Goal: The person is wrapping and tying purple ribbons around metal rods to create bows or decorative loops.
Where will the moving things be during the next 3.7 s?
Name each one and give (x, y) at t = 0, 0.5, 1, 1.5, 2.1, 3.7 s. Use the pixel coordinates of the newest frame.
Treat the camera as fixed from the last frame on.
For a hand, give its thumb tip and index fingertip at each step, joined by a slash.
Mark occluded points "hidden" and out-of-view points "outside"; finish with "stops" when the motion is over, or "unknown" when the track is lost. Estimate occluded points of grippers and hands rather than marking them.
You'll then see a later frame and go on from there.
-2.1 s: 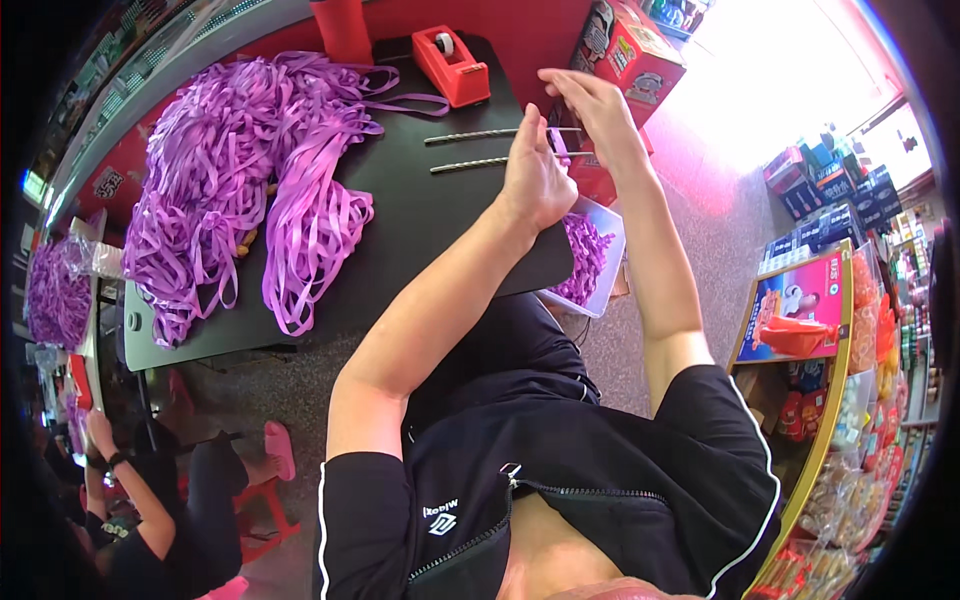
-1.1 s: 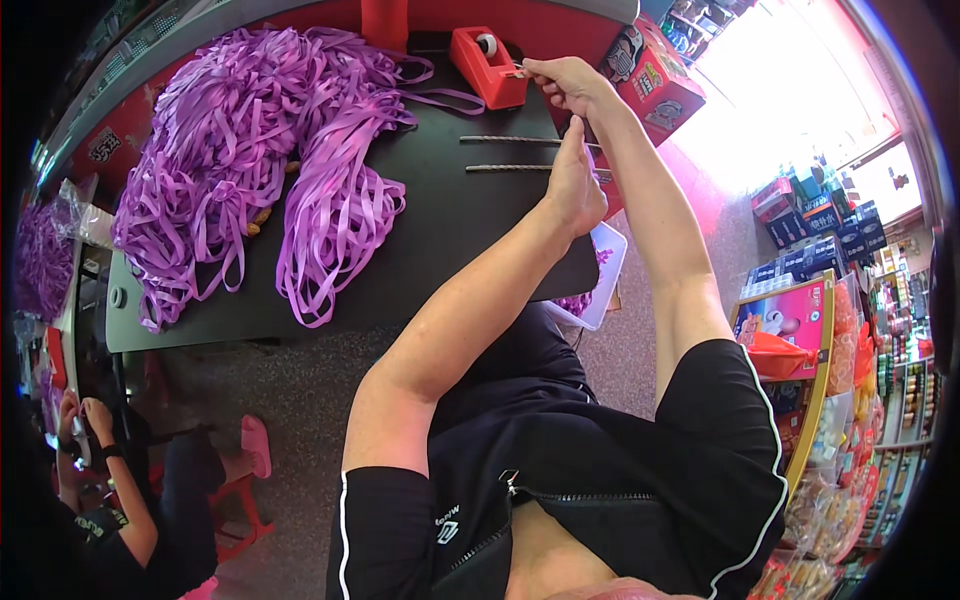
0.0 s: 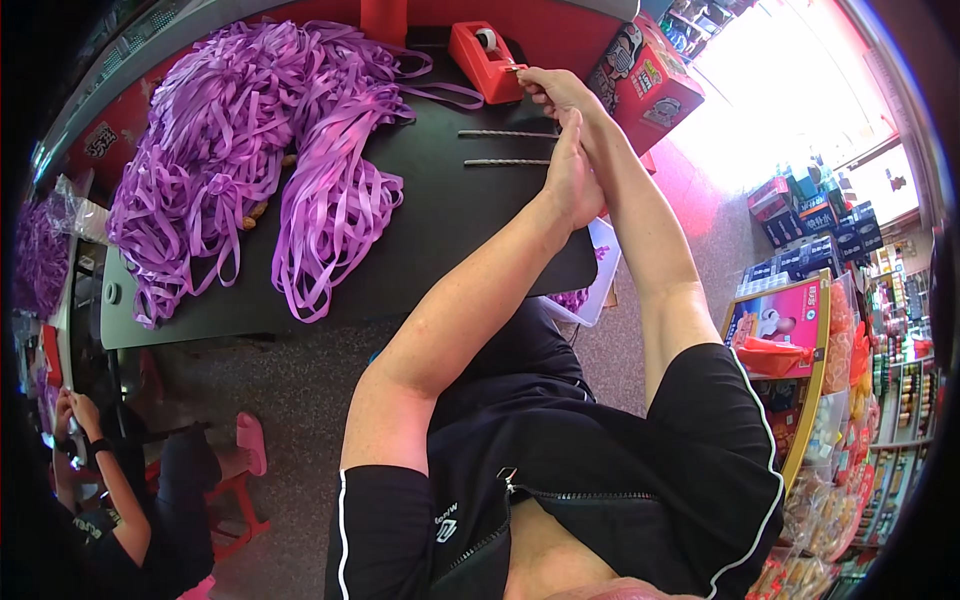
piece of clear tape: (514, 67) (509, 66) (523, 82) (597, 122) (598, 132) hidden
left hand: (570, 109)/(606, 114) (554, 105)/(605, 108) (545, 104)/(588, 115) (588, 129)/(594, 125) (606, 155)/(587, 122) (598, 146)/(596, 142)
right hand: (518, 74)/(524, 85) (513, 70)/(521, 86) (530, 84)/(534, 95) (616, 122)/(601, 128) (617, 136)/(602, 140) (620, 128)/(601, 139)

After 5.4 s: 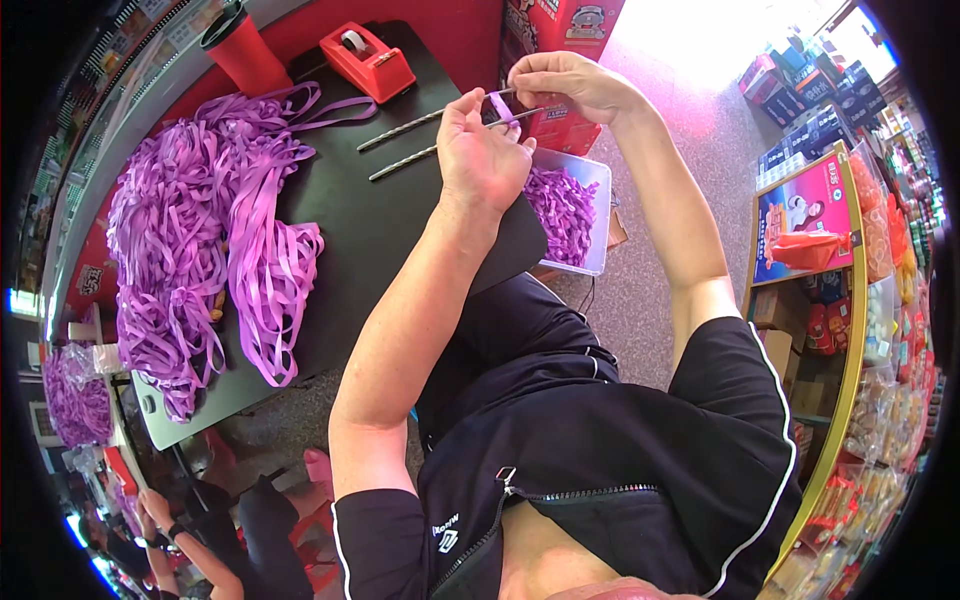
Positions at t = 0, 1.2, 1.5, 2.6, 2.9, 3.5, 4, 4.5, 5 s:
left hand: (466, 95)/(491, 83) (507, 96)/(511, 92) (469, 91)/(491, 85) stops
right hand: (517, 88)/(507, 87) (528, 89)/(523, 94) (505, 94)/(507, 100) (498, 102)/(506, 111) (497, 104)/(507, 113) (527, 88)/(528, 103) (500, 111)/(475, 116) (508, 106)/(498, 112) (518, 84)/(511, 108)

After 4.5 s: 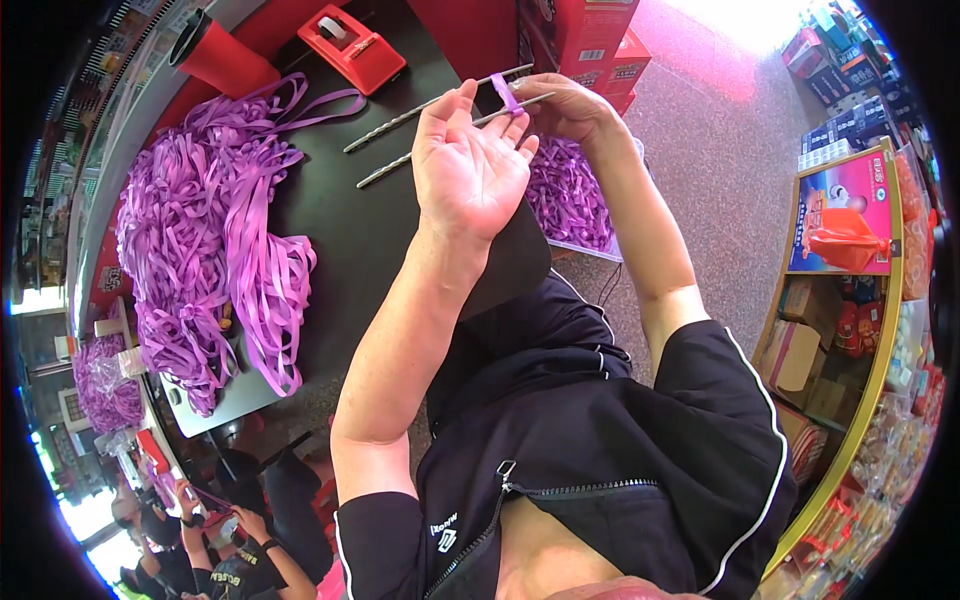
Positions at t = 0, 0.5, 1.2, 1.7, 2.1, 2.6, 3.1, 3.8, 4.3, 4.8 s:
left hand: (452, 92)/(487, 78) (452, 90)/(493, 76) (453, 87)/(522, 99) (442, 95)/(515, 98) (439, 101)/(500, 93) (449, 196)/(466, 170) (451, 230)/(463, 200) (482, 200)/(456, 150) (484, 165)/(441, 110) (489, 162)/(445, 99)
right hand: (517, 85)/(506, 92) (527, 60)/(522, 86) (530, 85)/(521, 90) (494, 98)/(484, 103) (539, 73)/(533, 82) (507, 95)/(524, 90) (522, 90)/(527, 94) (529, 42)/(508, 65) (505, 68)/(495, 73) (598, 150)/(587, 143)

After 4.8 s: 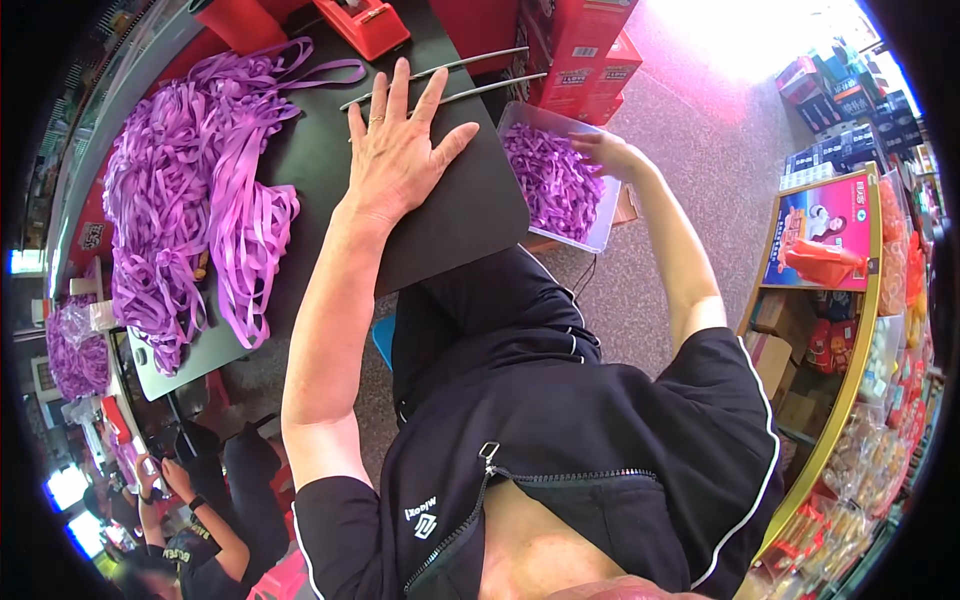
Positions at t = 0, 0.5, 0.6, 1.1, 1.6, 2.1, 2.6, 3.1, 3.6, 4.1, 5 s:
purple ribbon strip: hidden hidden hidden hidden (376, 19) (607, 132) (536, 80) (510, 65) (502, 69) (493, 82) (501, 114)
left hand: (470, 134)/(435, 75) (449, 352)/(459, 335) (429, 353)/(433, 335) (416, 325)/(402, 311) (403, 371)/(394, 337) (404, 249)/(395, 192) (478, 75)/(494, 19) (492, 79)/(496, 39) (489, 77)/(488, 50) (493, 56)/(484, 65) (496, 63)/(486, 65)
right hand: (576, 144)/(566, 138) (618, 103)/(609, 96) (573, 65)/(561, 56) (297, 107)/(306, 92) outside (601, 83)/(606, 81) (518, 43)/(522, 41) (521, 65)/(515, 56) (522, 65)/(525, 66) (505, 78)/(491, 71) (506, 154)/(505, 149)

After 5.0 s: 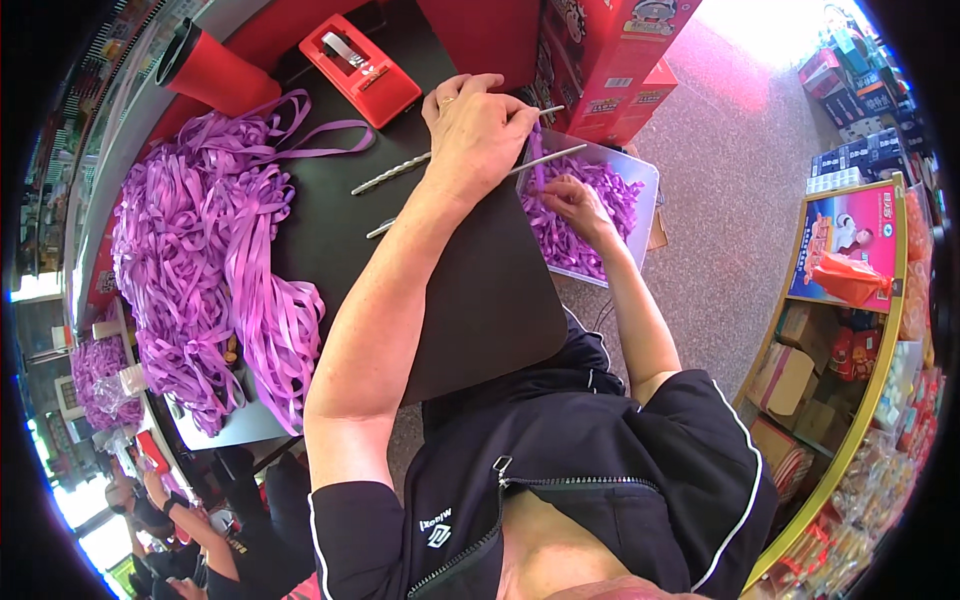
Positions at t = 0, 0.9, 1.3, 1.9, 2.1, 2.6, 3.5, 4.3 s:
purple ribbon strip: (537, 162) (533, 160) (535, 165) (524, 161) (523, 157) (526, 164) (535, 186) (555, 221)
left hand: (534, 116)/(521, 114) (527, 113)/(514, 103) (529, 115)/(514, 104) (531, 116)/(517, 107) (528, 115)/(515, 107) (528, 113)/(514, 106) (522, 107)/(514, 110) (524, 98)/(502, 87)
right hand: (541, 199)/(540, 191) (595, 199)/(587, 190) (551, 182)/(552, 182) (528, 181)/(524, 185) (524, 192)/(528, 191) (525, 213)/(540, 207) (552, 262)/(551, 251) (579, 347)/(575, 336)

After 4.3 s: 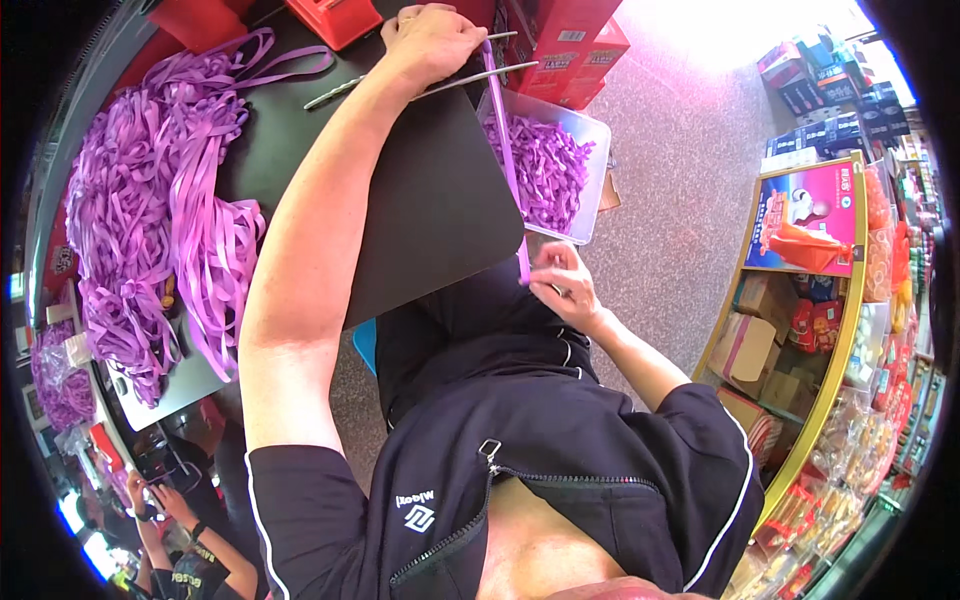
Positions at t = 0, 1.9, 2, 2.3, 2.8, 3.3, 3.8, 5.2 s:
purple ribbon strip: (506, 150) (478, 15) (478, 16) (482, 15) (472, 25) (477, 48) (494, 93) (489, 32)
left hand: (478, 34)/(457, 28) (481, 44)/(479, 57) (482, 43)/(479, 56) (486, 36)/(477, 51) (478, 43)/(471, 54) (471, 45)/(462, 48) (482, 39)/(475, 38) (474, 55)/(482, 41)
right hand: (535, 288)/(530, 275) outside outside outside outside outside/(444, 1) (518, 150)/(502, 152) outside

